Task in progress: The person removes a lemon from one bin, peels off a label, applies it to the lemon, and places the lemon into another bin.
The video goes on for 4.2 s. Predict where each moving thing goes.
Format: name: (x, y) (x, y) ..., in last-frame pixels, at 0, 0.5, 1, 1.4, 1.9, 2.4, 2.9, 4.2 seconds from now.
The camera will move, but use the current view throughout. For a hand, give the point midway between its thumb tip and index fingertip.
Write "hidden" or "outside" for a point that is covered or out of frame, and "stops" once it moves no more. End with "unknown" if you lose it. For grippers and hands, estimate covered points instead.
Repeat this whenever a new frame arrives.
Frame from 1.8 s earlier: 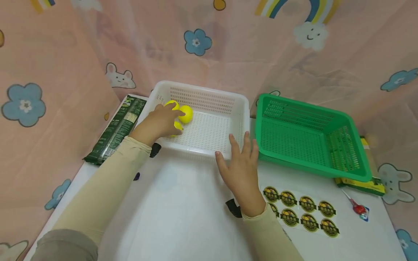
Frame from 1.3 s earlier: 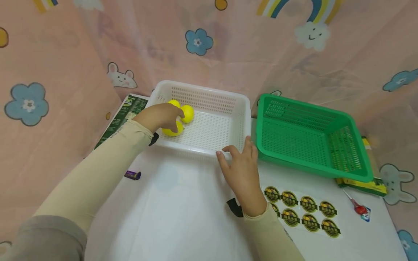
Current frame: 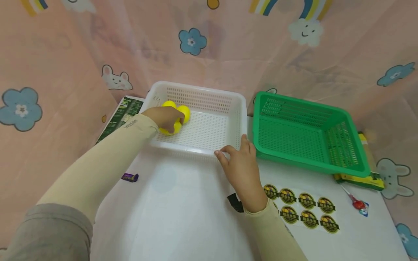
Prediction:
yellow lemon: (171, 128) (194, 120) (197, 168) (192, 172) (192, 170) (192, 171) (201, 172) (201, 172)
round black and gold sticker: (270, 191) (270, 191) (270, 191) (270, 191) (270, 191) (270, 191) (270, 191) (288, 184)
left hand: (185, 128) (206, 119) (209, 166) (202, 171) (201, 168) (202, 166) (234, 180) (273, 225)
right hand: (225, 152) (225, 151) (226, 151) (226, 150) (225, 151) (259, 144) (287, 186) (299, 188)

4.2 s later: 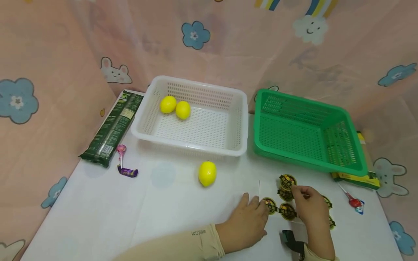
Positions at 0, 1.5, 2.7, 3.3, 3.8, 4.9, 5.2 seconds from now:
yellow lemon: (207, 174) (207, 172) (214, 169) (213, 165) (215, 164) (220, 161) (220, 161)
round black and gold sticker: (287, 182) (233, 173) (217, 171) (215, 170) (217, 166) (221, 160) (221, 160)
left hand: (271, 221) (217, 170) (216, 163) (215, 161) (216, 158) (223, 159) (223, 160)
right hand: (297, 185) (245, 174) (230, 172) (222, 167) (221, 160) (232, 157) (237, 156)

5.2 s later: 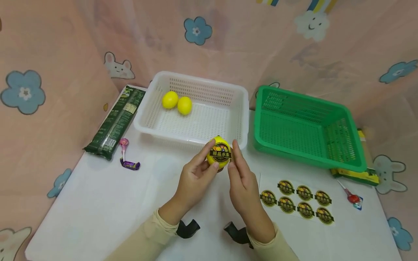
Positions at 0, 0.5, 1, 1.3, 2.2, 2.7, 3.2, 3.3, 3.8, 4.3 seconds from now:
yellow lemon: (219, 153) (218, 153) (218, 152) (217, 151) (216, 150) (224, 149) (268, 132) (279, 127) (277, 135) (266, 135)
round black and gold sticker: (221, 153) (221, 156) (219, 154) (217, 153) (217, 151) (225, 150) (272, 132) (284, 128) hidden hidden
left hand: (222, 154) (227, 155) (223, 150) (220, 149) (219, 146) (228, 145) (277, 126) (288, 124) (289, 131) (284, 140)
right hand: (237, 150) (232, 153) (232, 154) (232, 153) (316, 142) (321, 155) stops

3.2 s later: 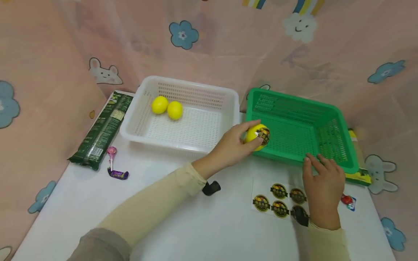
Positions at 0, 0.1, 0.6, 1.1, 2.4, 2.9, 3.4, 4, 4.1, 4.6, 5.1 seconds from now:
yellow lemon: (257, 137) (268, 131) (268, 138) (256, 138) stops
yellow lemon: (175, 110) (175, 110) (175, 110) (175, 110) (175, 110) (175, 110) (177, 110) (192, 93) (194, 99) (195, 167) (194, 183)
round black and gold sticker: (263, 136) (275, 131) hidden hidden (261, 137) stops
left hand: (267, 130) (278, 127) (280, 134) (275, 143) (191, 103) (186, 109) (188, 111) (203, 96) (206, 100) (209, 164) (206, 181)
right hand: (312, 157) (312, 156) (312, 156) (312, 157) (225, 136) (220, 148) stops

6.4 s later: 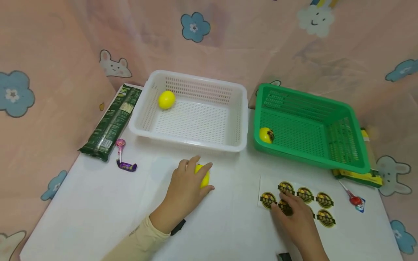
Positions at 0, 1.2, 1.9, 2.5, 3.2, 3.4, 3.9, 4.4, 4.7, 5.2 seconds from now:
yellow lemon: (202, 175) (197, 177) (197, 177) (197, 177) (197, 177) (197, 177) (200, 177) (202, 179) (210, 169) (213, 162)
round black and gold sticker: (268, 200) (268, 200) (271, 199) (269, 200) (279, 197) (282, 197) (287, 201) (265, 188) (246, 174) (220, 166)
left hand: (221, 178) (264, 224) (263, 223) (263, 219) (263, 218) (266, 213) (211, 171) (209, 177) (217, 168) (213, 155)
right hand: (280, 196) (280, 200) (283, 200) (282, 200) (293, 196) (296, 195) (303, 198) (278, 187) (259, 173) (235, 164)

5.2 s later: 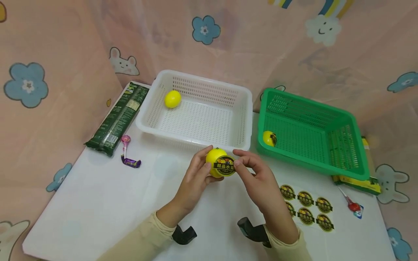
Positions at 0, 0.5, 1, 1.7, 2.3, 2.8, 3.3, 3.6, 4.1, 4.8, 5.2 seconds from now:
yellow lemon: (217, 162) (219, 165) (217, 163) (220, 162) (222, 162) (222, 159) stops
round black and gold sticker: (225, 166) (222, 168) (219, 167) (222, 163) (222, 163) (222, 160) (222, 159) stops
left hand: (219, 155) (221, 156) (220, 154) (222, 153) (219, 153) (219, 151) (225, 152) (227, 152) (228, 152) stops
right hand: (240, 164) (237, 163) (223, 161) (230, 152) (225, 157) (229, 152) (231, 153) (234, 153) (240, 151) (241, 153) (236, 154)

